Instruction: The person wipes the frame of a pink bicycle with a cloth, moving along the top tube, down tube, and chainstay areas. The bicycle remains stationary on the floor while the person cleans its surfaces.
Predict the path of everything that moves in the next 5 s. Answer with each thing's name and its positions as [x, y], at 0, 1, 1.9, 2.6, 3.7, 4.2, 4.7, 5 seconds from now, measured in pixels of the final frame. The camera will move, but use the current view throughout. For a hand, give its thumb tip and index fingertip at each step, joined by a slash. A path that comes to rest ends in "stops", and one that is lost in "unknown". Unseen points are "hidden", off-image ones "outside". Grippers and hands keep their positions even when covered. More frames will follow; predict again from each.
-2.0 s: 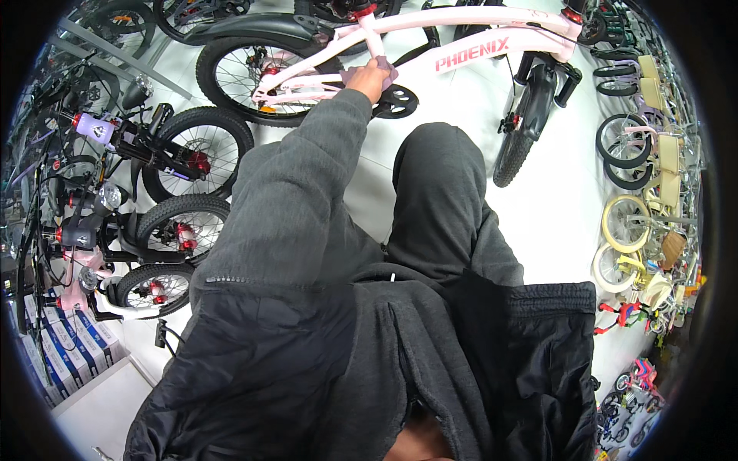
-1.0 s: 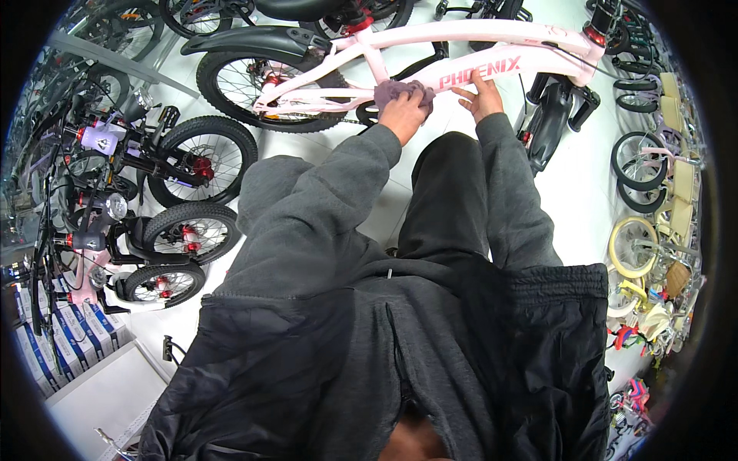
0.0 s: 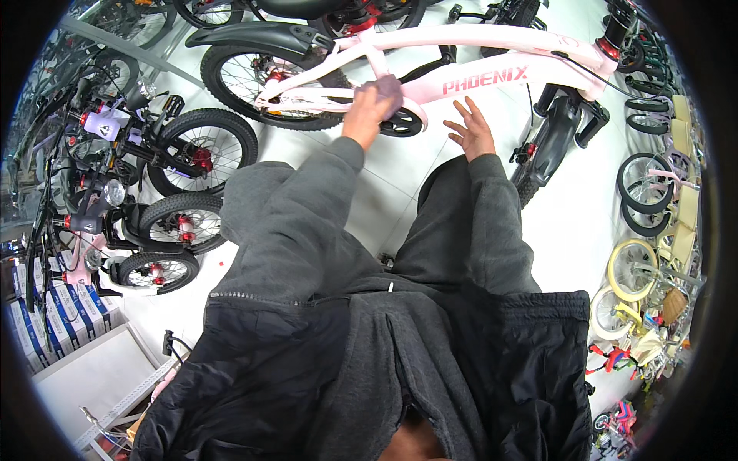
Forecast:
purple cleaning cloth: [386, 91] [421, 114] [424, 24] [433, 91] [401, 91] [335, 50] [329, 58] [290, 80]
left hand: [374, 112]/[393, 100] [403, 128]/[424, 116] [422, 55]/[436, 30] [428, 117]/[443, 105] [392, 96]/[401, 94] [337, 68]/[345, 45] [331, 84]/[338, 58] [297, 101]/[296, 80]
right hand: [466, 115]/[467, 98] [448, 115]/[442, 106] [439, 116]/[445, 95] [439, 122]/[441, 99] [439, 121]/[441, 98] [436, 119]/[436, 102] stops

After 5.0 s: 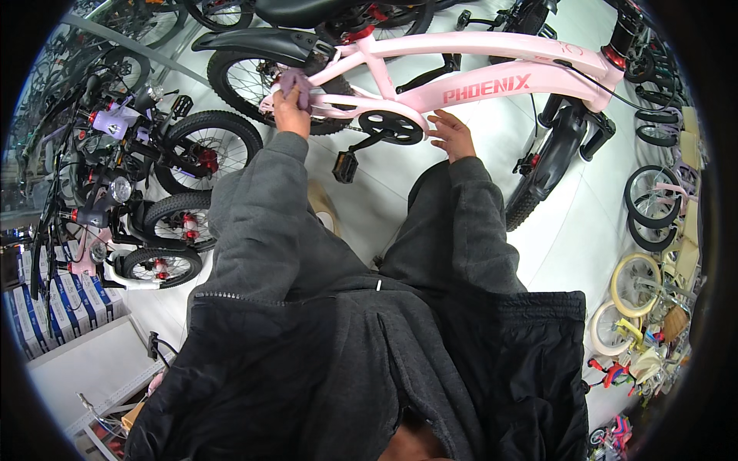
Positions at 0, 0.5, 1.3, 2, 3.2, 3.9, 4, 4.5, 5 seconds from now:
purple cleaning cloth: [294, 85] [278, 91] [369, 101] [374, 113] [542, 55] [387, 37] [385, 44] [401, 101] [366, 100]
left hand: [301, 106]/[300, 85] [288, 93]/[277, 84] [366, 118]/[376, 103] [368, 131]/[375, 105] [553, 62]/[561, 51] [380, 61]/[393, 38] [381, 71]/[391, 50] [395, 125]/[411, 108] [357, 116]/[367, 99]
right hand: [437, 124]/[435, 112] [440, 125]/[451, 104] [438, 126]/[446, 106] [440, 128]/[441, 110] [446, 134]/[443, 121] [446, 124]/[456, 104] [447, 124]/[459, 102] [445, 124]/[457, 102] [448, 126]/[452, 107]

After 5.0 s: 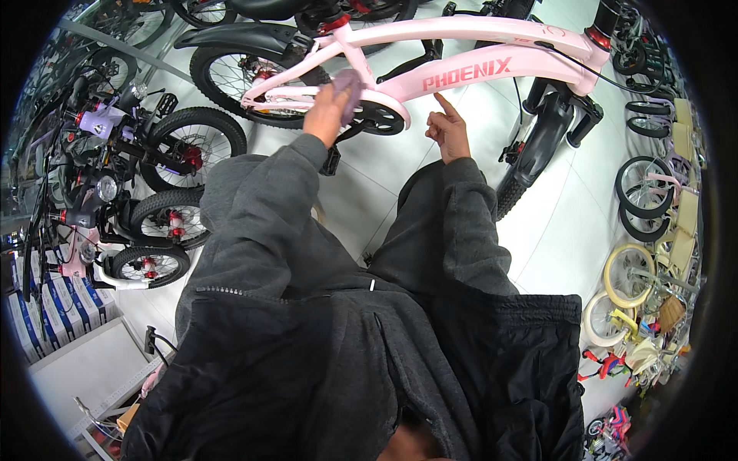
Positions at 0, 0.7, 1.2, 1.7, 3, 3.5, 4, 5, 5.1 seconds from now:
purple cleaning cloth: [347, 91] [350, 103] [323, 103] [324, 108] [362, 123] [365, 126] [380, 126] stops
left hand: [338, 108]/[348, 90] [335, 128]/[352, 112] [323, 122]/[333, 101] [325, 121]/[333, 101] [363, 130]/[363, 119] [368, 129]/[371, 117] [380, 133]/[383, 119] [376, 141]/[384, 112] [377, 144]/[386, 114]
right hand: [430, 115]/[434, 96] [426, 114]/[436, 94] [425, 112]/[433, 94] [425, 113]/[434, 94] [424, 115]/[434, 93] [421, 116]/[436, 92] [404, 136]/[418, 110] [407, 132]/[414, 117] [406, 132]/[413, 117]

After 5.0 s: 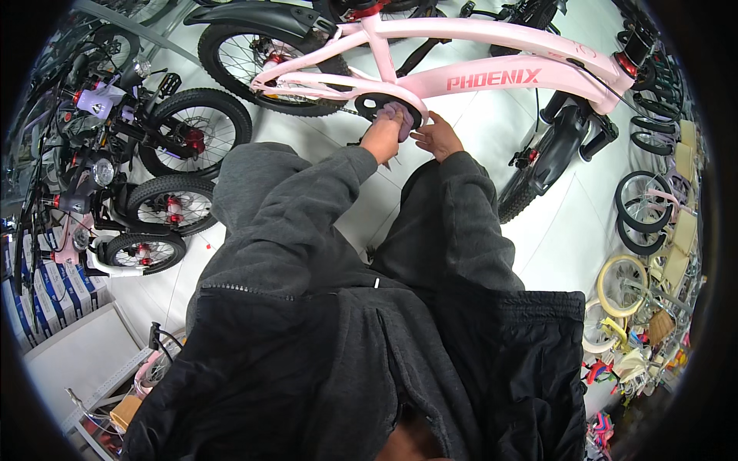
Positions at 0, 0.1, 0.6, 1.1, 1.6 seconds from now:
purple cleaning cloth: [397, 119] [397, 119] [391, 113] [402, 138] [376, 104]
left hand: [389, 136]/[400, 107] [390, 138]/[401, 109] [381, 127]/[389, 106] [395, 126]/[404, 106] [365, 102]/[377, 79]

